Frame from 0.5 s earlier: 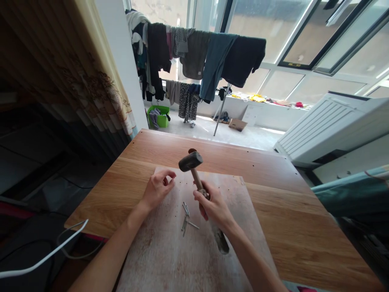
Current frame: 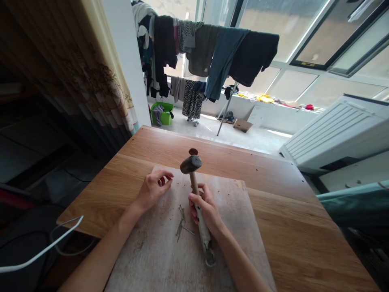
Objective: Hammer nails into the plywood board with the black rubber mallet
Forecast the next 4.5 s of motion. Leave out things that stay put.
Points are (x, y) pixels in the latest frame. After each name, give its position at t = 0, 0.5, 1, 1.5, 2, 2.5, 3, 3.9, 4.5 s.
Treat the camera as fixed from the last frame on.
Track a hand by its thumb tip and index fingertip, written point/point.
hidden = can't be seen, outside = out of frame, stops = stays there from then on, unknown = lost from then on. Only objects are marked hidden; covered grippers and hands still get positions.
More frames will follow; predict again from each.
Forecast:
black rubber mallet: (197, 201) (193, 204) (193, 209) (192, 209) (190, 211) (190, 212) (195, 212) (187, 218) (187, 218)
right hand: (190, 193)/(195, 191) (188, 196)/(190, 193) (186, 202)/(187, 197) (185, 203)/(186, 198) (186, 204)/(185, 201) (183, 202)/(182, 201) (188, 197)/(186, 195) (180, 191)/(172, 193) (180, 192)/(172, 194)

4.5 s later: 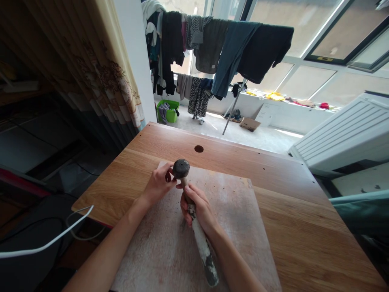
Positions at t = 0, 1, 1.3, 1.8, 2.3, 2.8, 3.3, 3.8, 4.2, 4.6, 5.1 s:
black rubber mallet: (192, 212) (193, 211) (193, 212) (193, 213) (195, 213) (204, 204) stops
left hand: (174, 180)/(177, 171) (174, 179)/(176, 172) (174, 179)/(176, 174) (173, 179)/(176, 174) (173, 179)/(177, 173) (176, 177)/(178, 167) (186, 203)/(183, 204) stops
right hand: (185, 186)/(178, 188) (187, 186)/(179, 188) (187, 187)/(179, 189) (187, 187)/(178, 188) (186, 187)/(178, 190) (200, 179)/(193, 180) stops

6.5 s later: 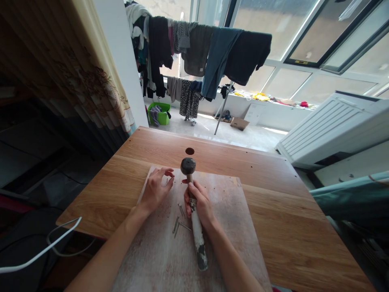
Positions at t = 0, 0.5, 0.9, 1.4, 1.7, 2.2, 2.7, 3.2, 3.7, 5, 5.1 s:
black rubber mallet: (193, 205) (193, 205) (197, 208) (193, 214) (191, 216) (192, 217) (202, 208) stops
left hand: (172, 177)/(173, 171) (173, 181)/(176, 173) (174, 181)/(176, 173) (174, 182)/(176, 174) (172, 182)/(176, 175) (171, 182)/(175, 178) (175, 182)/(177, 174) (176, 189)/(172, 191) (182, 213)/(178, 205) (179, 212)/(185, 207) (179, 212)/(185, 207)
right hand: (189, 182)/(183, 182) (189, 182)/(183, 183) (191, 184)/(184, 183) (187, 189)/(179, 192) (184, 191)/(177, 192) (184, 192)/(177, 194) (197, 184)/(191, 184) stops

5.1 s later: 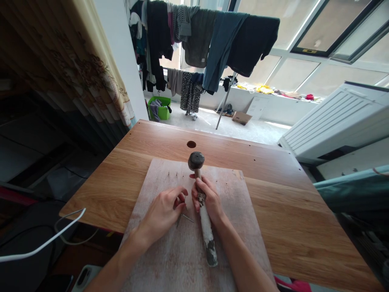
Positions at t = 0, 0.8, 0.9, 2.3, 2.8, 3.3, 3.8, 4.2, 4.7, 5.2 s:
black rubber mallet: (202, 200) (202, 200) (202, 199) (202, 200) (202, 202) (203, 206) (199, 211) stops
steel nail: (184, 200) (179, 175) (179, 168) (185, 174) (184, 175) (185, 174) hidden hidden hidden (184, 175)
left hand: (181, 203)/(187, 199) (178, 177)/(180, 173) (178, 167)/(179, 168) (182, 175)/(185, 173) stops
right hand: (197, 177)/(191, 177) (196, 177)/(191, 176) (197, 177)/(191, 176) (197, 177)/(190, 175) (196, 177)/(191, 177) (196, 182)/(189, 182) (193, 185)/(186, 186) stops

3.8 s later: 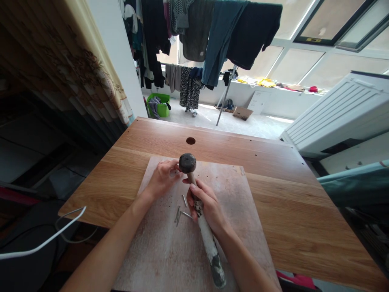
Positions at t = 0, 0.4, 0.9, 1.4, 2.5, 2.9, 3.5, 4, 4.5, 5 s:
black rubber mallet: (199, 208) (199, 210) (198, 210) (199, 208) (200, 209) (200, 209) (200, 210) (204, 207) (203, 209) (208, 209)
right hand: (191, 183)/(185, 184) (190, 184)/(184, 185) (190, 184)/(184, 184) (191, 183)/(186, 184) (191, 185)/(185, 185) (192, 185)/(184, 184) (192, 186)/(184, 184) (195, 184)/(187, 184) (193, 186)/(187, 186) (198, 180)/(193, 183)

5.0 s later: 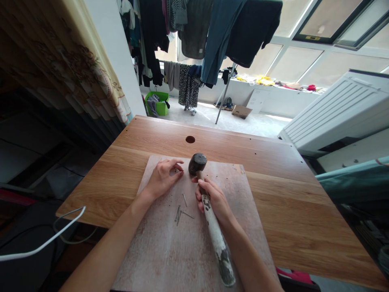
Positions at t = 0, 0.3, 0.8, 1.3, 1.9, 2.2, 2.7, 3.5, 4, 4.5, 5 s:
black rubber mallet: (208, 208) (209, 208) (214, 206) (224, 214) (226, 214) (226, 213) (226, 213) (225, 211) (226, 211) (226, 212) (225, 208)
steel nail: (185, 200) (185, 200) (185, 200) (185, 200) (188, 185) (189, 179) (191, 168) (191, 170) stops
left hand: (182, 172)/(184, 164) (182, 172)/(184, 165) (183, 173)/(185, 165) (180, 173)/(178, 172) (184, 203)/(193, 201) (185, 200)/(193, 201) (191, 166)/(193, 166) (191, 168)/(192, 169) (191, 170)/(192, 171) (190, 170)/(194, 168) (191, 171)/(195, 153)
right hand: (198, 179)/(194, 182) (197, 181)/(196, 183) (200, 184)/(201, 189) (211, 189)/(210, 190) (212, 189)/(212, 191) (212, 188)/(212, 191) (212, 187)/(211, 191) (213, 187)/(212, 192) (213, 187)/(212, 191) (212, 188)/(211, 192) (208, 182)/(206, 185)

